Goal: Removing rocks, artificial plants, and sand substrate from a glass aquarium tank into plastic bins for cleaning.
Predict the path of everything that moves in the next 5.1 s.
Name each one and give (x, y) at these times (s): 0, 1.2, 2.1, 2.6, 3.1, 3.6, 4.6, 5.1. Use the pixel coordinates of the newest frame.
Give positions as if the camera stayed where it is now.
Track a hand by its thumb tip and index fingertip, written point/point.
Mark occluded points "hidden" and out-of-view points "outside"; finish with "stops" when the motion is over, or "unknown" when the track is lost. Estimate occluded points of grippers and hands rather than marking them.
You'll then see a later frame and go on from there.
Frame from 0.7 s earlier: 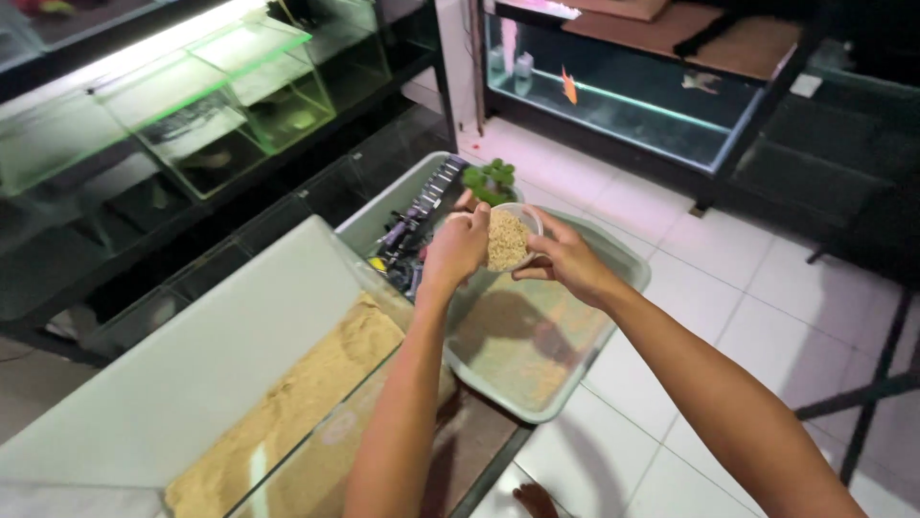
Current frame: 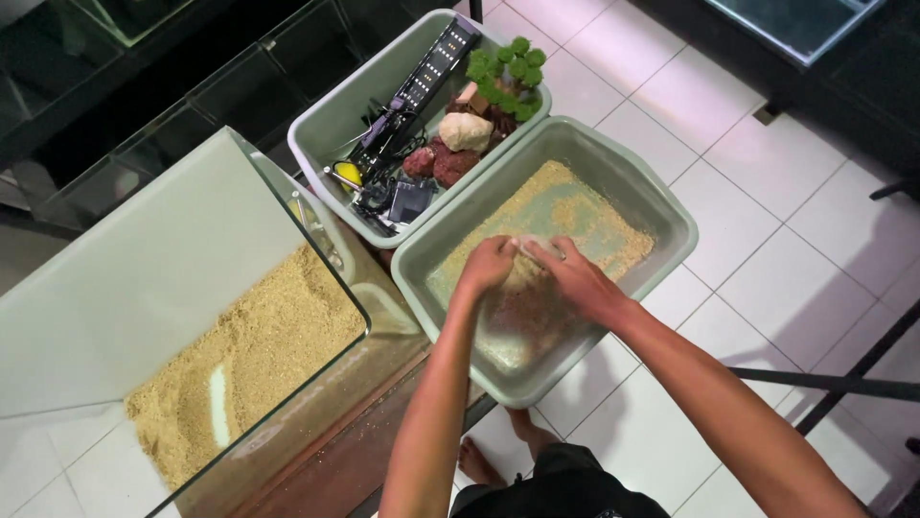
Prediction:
small clear plastic bowl: (525, 268) (438, 151) (61, 420) (157, 361) hidden hidden (83, 323) (363, 206)
left hand: (518, 239)/(517, 241) (368, 124)/(394, 96) (19, 424)/(40, 395) (103, 383)/(126, 375) (93, 383)/(115, 377) (59, 388)/(93, 379) outside/(37, 313) (256, 126)/(320, 185)
right hand: (519, 250)/(543, 238) (487, 113)/(457, 101) (7, 426)/outside (215, 343)/(185, 337) (78, 462)/(120, 436) (183, 445)/(160, 449) (107, 274)/(84, 249) (397, 163)/(382, 137)

